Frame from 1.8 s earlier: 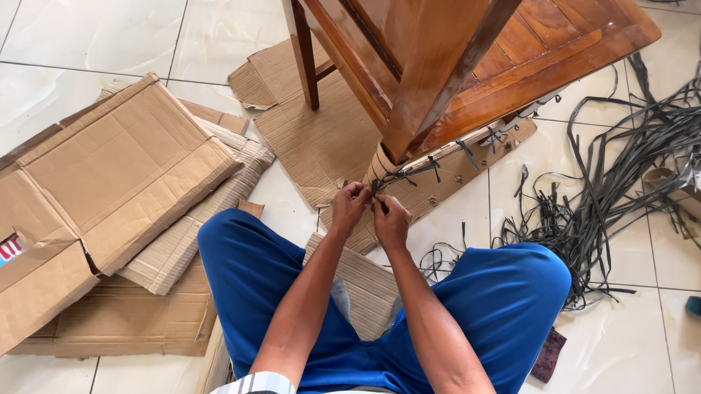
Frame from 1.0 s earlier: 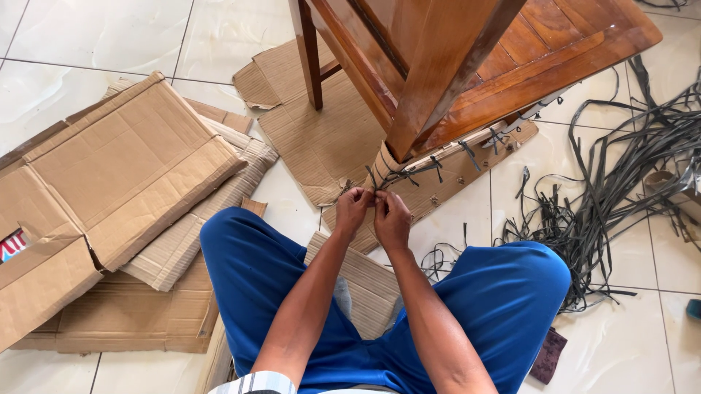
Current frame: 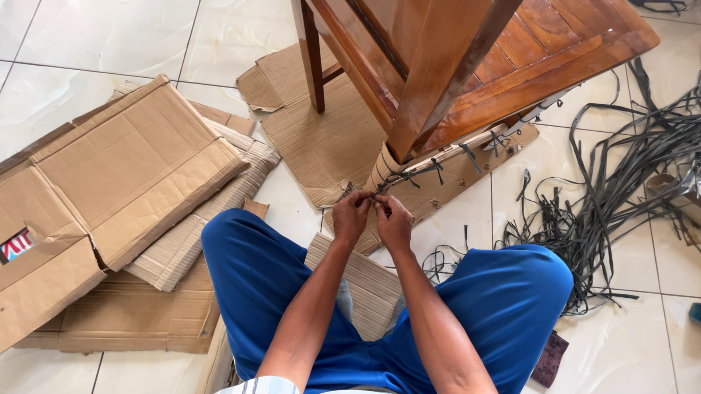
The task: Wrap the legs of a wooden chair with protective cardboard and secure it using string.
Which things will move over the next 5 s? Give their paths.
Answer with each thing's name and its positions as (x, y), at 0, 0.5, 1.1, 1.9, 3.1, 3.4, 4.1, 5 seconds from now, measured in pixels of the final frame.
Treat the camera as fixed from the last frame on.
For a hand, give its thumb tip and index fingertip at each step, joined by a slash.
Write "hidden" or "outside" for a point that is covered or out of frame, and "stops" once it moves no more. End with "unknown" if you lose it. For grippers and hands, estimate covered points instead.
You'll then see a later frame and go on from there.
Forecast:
black string piece: hidden hidden hidden hidden hidden hidden (467, 229) (411, 235)
left hand: (370, 201)/(372, 195) (366, 191)/(369, 186) (364, 185)/(366, 179) (379, 205)/(376, 201) (380, 205)/(373, 202) (387, 218)/(382, 214) (396, 245)/(395, 241) (395, 243)/(393, 240)
right hand: (377, 206)/(375, 199) (387, 205)/(387, 200) (385, 212)/(386, 211) (377, 221)/(378, 219) (412, 250)/(412, 248) (422, 253)/(421, 250) (451, 248)/(460, 241) (415, 248)/(410, 238)

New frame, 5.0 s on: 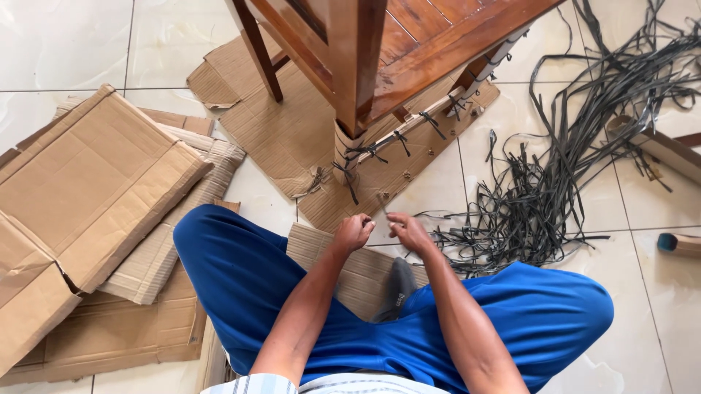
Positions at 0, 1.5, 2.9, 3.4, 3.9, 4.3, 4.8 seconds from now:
black string piece: (387, 214) (376, 194) (353, 195) (359, 201) (350, 192) (353, 186) (350, 180)
left hand: (372, 225)/(370, 222) (353, 193)/(331, 173) (340, 188)/(338, 155) (340, 194)/(337, 172) (342, 189)/(337, 161) (345, 187)/(337, 162) (345, 185)/(333, 166)
right hand: (392, 226)/(386, 218) (409, 199)/(411, 204) (356, 179)/(359, 175) stops

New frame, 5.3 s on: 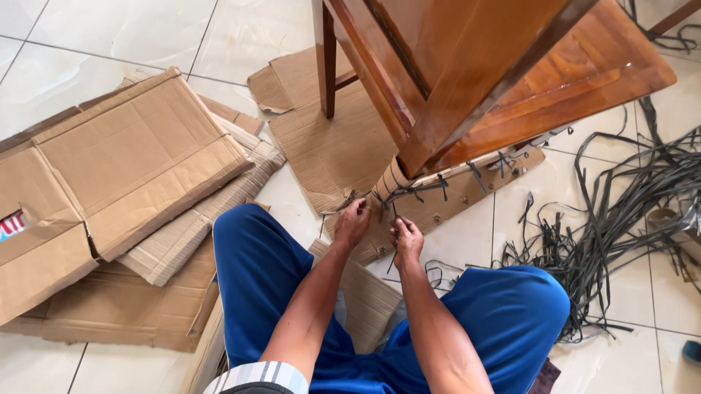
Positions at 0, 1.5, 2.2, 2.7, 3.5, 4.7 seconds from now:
black string piece: (388, 210) (374, 215) (370, 214) (372, 209) stops
left hand: (369, 208)/(364, 201) (372, 223)/(370, 220) (365, 225)/(368, 221) (370, 209)/(369, 214) (374, 213)/(373, 208) (356, 208)/(355, 209)
right hand: (398, 219)/(400, 216) (380, 220)/(380, 216) (377, 217)/(373, 209) (375, 216)/(374, 213) (376, 216)/(376, 213) (392, 217)/(394, 216)

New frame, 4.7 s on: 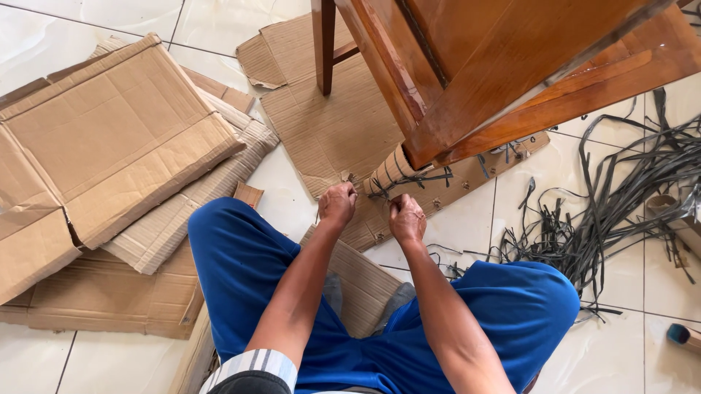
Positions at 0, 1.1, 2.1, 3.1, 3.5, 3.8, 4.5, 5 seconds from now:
left hand: (354, 195)/(353, 196) (382, 210)/(382, 203) (367, 215)/(373, 212) (374, 200)/(373, 199) (375, 198)/(374, 200) (374, 198)/(374, 202) (374, 198)/(372, 198) (369, 194)/(368, 195)
right hand: (391, 205)/(394, 205) (373, 218)/(372, 214) (378, 207)/(375, 202) stops

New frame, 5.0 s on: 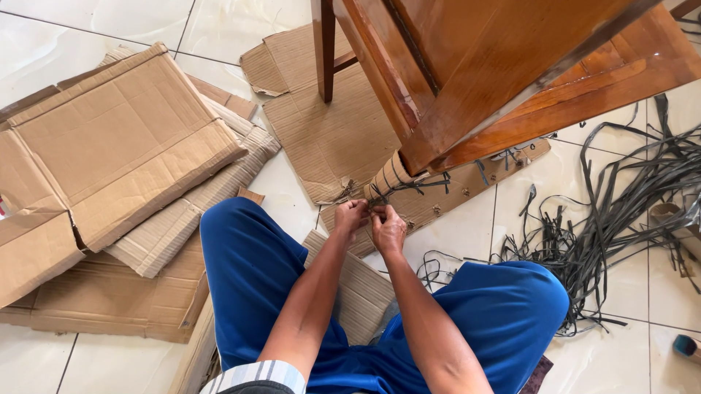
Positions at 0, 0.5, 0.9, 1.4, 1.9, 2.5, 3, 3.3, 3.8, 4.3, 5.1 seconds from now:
wooden chair: (487, 72) (487, 72) (487, 72) (487, 72) (487, 72) (487, 72) (487, 72) (487, 72) (485, 56) (484, 52) (502, 16)
black string piece: (371, 206) (374, 198) (376, 195) (376, 197) (380, 200) (385, 207) (389, 209) (390, 216) (447, 175) stops
left hand: (367, 201)/(366, 201) (362, 189)/(362, 191) (363, 185)/(363, 188) (366, 187)/(364, 186) (379, 198)/(370, 184) (382, 202)/(372, 184) (386, 206)/(375, 184) (385, 195)/(379, 172) (379, 178)/(381, 156) (376, 120)/(363, 85) (379, 69)/(377, 41)
right hand: (373, 215)/(374, 210) (381, 213)/(383, 211) (379, 216)/(381, 216) (373, 222)/(375, 224) (375, 227)/(376, 227) (390, 211)/(386, 212) (411, 189)/(408, 185) (431, 180)/(430, 179) (467, 163)/(479, 141) (456, 150)/(522, 138) (503, 104)/(550, 93)

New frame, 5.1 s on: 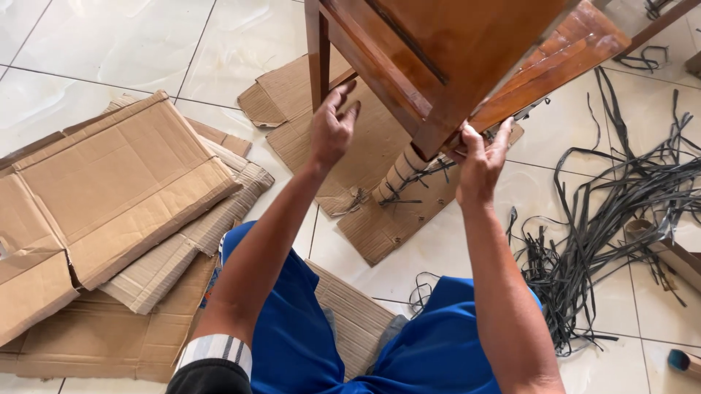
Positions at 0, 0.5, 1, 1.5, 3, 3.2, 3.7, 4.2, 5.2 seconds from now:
wooden chair: (460, 60) (470, 51) (462, 64) (463, 64) (454, 92) (454, 92) (457, 91) (475, 75) (470, 87)
left hand: (361, 106)/(358, 83) (329, 9)/outside outside/(337, 3) (306, 10)/(328, 2) (422, 187)/(426, 155) (436, 206)/(437, 170) (443, 202)/(440, 163) (474, 180)/(470, 135) (480, 211)/(493, 174)
right hand: (470, 131)/(509, 120) (516, 133)/(540, 103) (453, 166)/(496, 150) (439, 166)/(471, 141) (531, 135)/(556, 112) (504, 162)/(518, 135) (469, 166)/(482, 146) (492, 144)/(502, 124) (494, 174)/(493, 158)

